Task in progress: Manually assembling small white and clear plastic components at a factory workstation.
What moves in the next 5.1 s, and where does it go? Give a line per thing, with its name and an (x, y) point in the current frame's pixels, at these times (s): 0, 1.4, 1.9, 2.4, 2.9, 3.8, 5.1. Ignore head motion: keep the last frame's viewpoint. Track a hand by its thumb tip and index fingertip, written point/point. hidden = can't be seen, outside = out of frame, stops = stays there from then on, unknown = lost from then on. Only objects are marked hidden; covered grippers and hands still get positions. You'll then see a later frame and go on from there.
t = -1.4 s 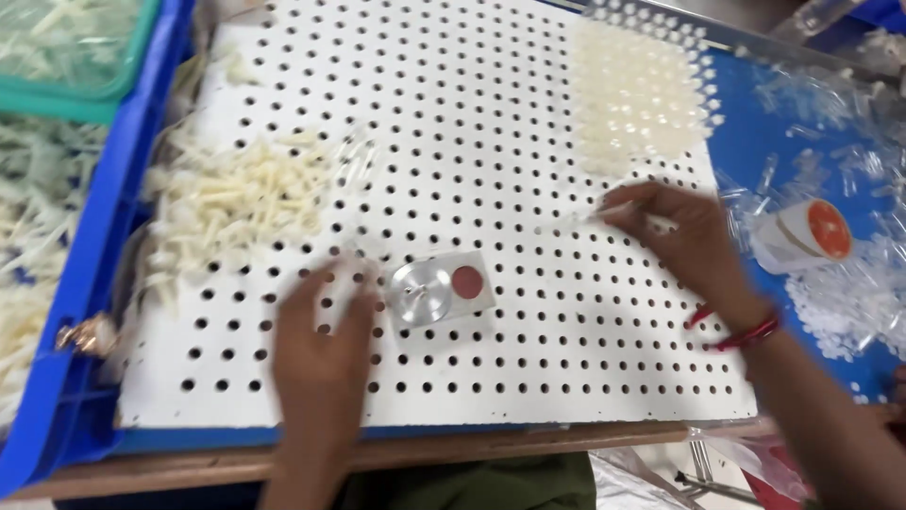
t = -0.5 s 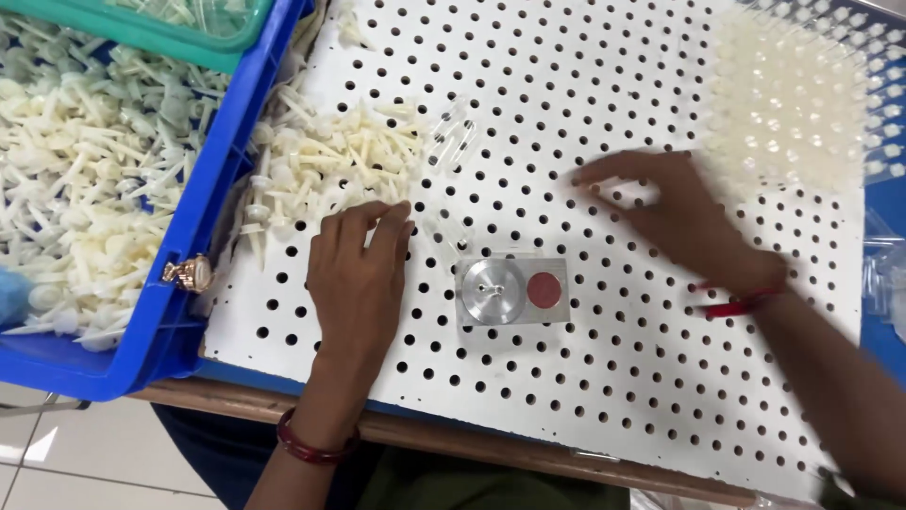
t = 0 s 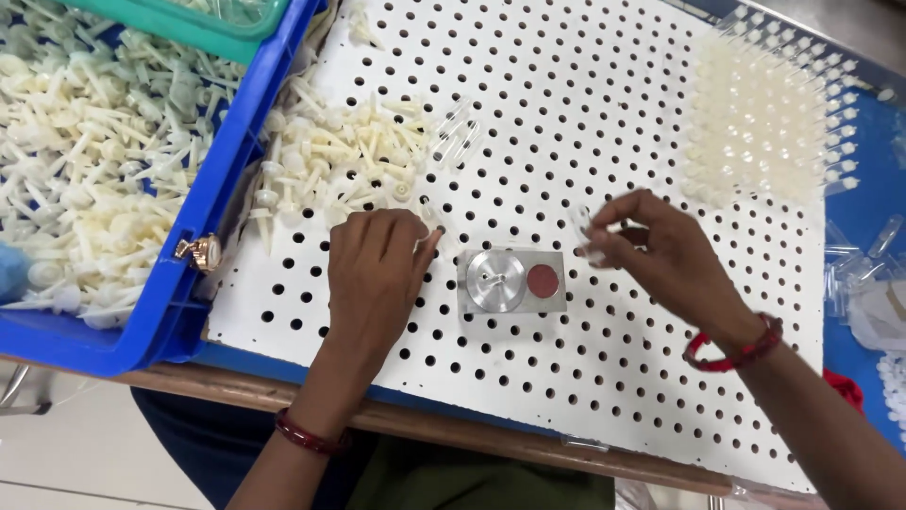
clear plastic tube: (583, 227) (563, 354) (783, 197) (762, 188) hidden hidden hidden
clear plastic tube: hidden hidden hidden hidden hidden (514, 214) (634, 199)
white plastic insert: (429, 220) (540, 354) hidden hidden hidden hidden hidden
left hand: (434, 237)/(418, 231) (529, 364)/(539, 343) (430, 239)/(431, 197) (426, 237)/(415, 210) (436, 244)/(425, 215) (408, 237)/(414, 206) (412, 234)/(406, 215)
right hand: (592, 242)/(589, 238) (582, 361)/(582, 331) (775, 206)/(790, 198) (761, 196)/(771, 188) (439, 183)/(434, 122) (526, 213)/(517, 189) (621, 199)/(618, 186)

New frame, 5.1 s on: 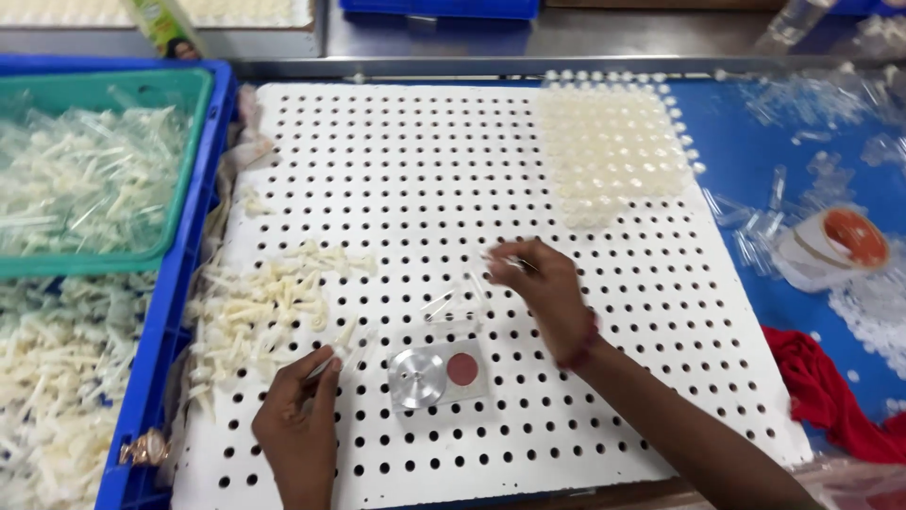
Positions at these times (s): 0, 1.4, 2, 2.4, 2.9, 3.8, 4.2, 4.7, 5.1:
clear plastic tube: (507, 262) (494, 398) (640, 186) hidden hidden hidden hidden hidden hidden
clear plastic tube: (477, 290) (477, 290) (477, 290) (473, 284) (460, 361) (584, 288) (681, 178) hidden hidden
clear plastic tube: (453, 315) (453, 315) (453, 315) (453, 315) (453, 315) (453, 315) (453, 315) (459, 320) (466, 368)
white plastic insert: (337, 350) (472, 410) hidden hidden hidden hidden hidden hidden hidden
left hand: (333, 367)/(324, 352) (469, 433)/(471, 413) (336, 341)/(329, 331) (343, 364)/(337, 345) (372, 443)/(370, 427) (435, 382)/(427, 358) (328, 350)/(315, 316) (330, 367)/(310, 354) (354, 474)/(356, 433)
right hand: (494, 267)/(492, 256) (520, 400)/(509, 379) (632, 190)/(642, 183) (481, 293)/(486, 281) (496, 369)/(469, 338) (602, 290)/(596, 276) (669, 181)/(680, 177) (495, 327)/(484, 303) (517, 363)/(494, 338)

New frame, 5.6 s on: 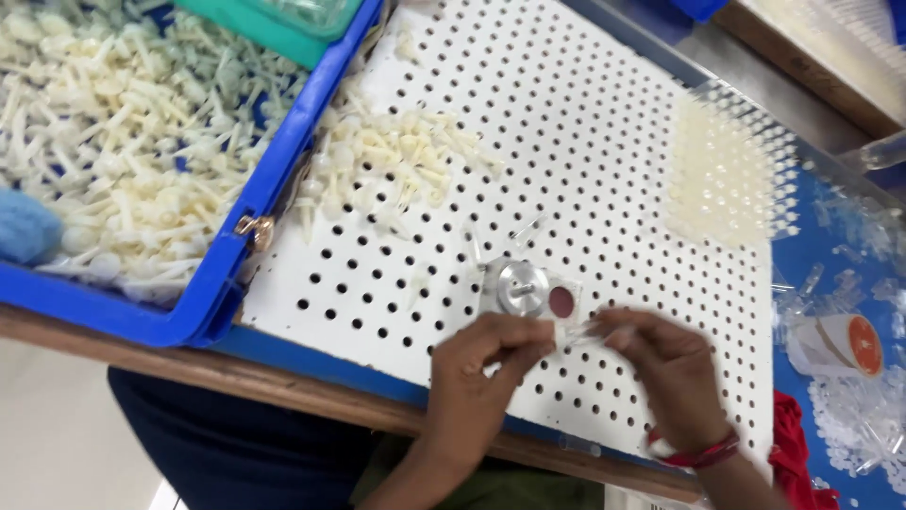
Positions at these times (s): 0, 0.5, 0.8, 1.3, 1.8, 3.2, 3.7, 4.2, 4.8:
clear plastic tube: (583, 333) (627, 331) (789, 259) hidden hidden hidden hidden hidden hidden
clear plastic tube: (528, 229) (528, 229) (528, 229) (517, 226) (580, 294) (797, 261) (760, 218) hidden hidden
clear plastic tube: (476, 244) (476, 244) (476, 244) (476, 244) (476, 244) (476, 244) (476, 244) (486, 235) (580, 291)
white plastic insert: (559, 336) (587, 341) hidden hidden hidden hidden hidden hidden hidden
white plastic insert: (418, 285) (418, 285) (431, 259) hidden hidden hidden hidden hidden hidden
white plastic insert: hidden hidden hidden hidden hidden hidden hidden (433, 187) (506, 291)
left hand: (544, 353)/(544, 333) (547, 351)/(560, 331) (442, 290)/(439, 259) (439, 290)/(434, 279) (428, 339)/(444, 306) (430, 228)/(416, 174) (406, 232)/(421, 186) (410, 240)/(427, 190) (493, 298)/(502, 286)
right hand: (619, 336)/(611, 314) (640, 330)/(631, 312) (771, 255)/(781, 256) (537, 233)/(534, 224) (589, 317)/(582, 284) (796, 258)/(807, 255) (734, 230)/(754, 219) (491, 244)/(492, 226) (573, 318)/(576, 278)

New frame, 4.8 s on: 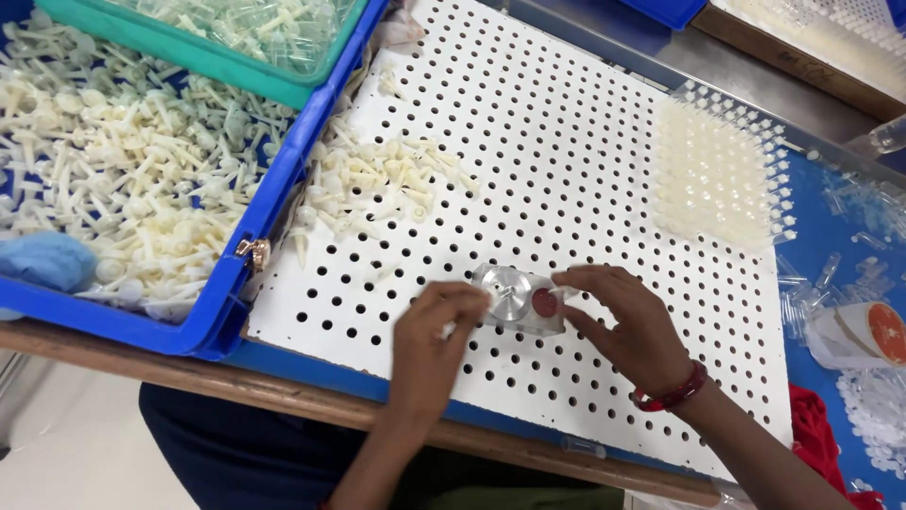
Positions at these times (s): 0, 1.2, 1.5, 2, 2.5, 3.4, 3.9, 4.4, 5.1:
yellow plastic basket: hidden hidden hidden outside outside outside outside (511, 98) outside
heap of clear plastic tubes: hidden hidden hidden outside outside outside (122, 82) (491, 176) (504, 125)
clear plastic tube: (563, 292) (769, 234) hidden hidden hidden hidden hidden hidden hidden
left hand: (478, 308)/(486, 294) (457, 265)/(433, 209) (484, 227)/(470, 159) (443, 224)/(456, 204) (396, 261)/(378, 227) outside unknown
right hand: (561, 319)/(559, 280) (744, 236)/(750, 235) (695, 226)/(714, 198) (510, 198)/(504, 178) (471, 138)/(461, 112) (515, 163)/(506, 160) (619, 118)/(566, 112) (631, 145)/(611, 155) (606, 125)/(597, 128)

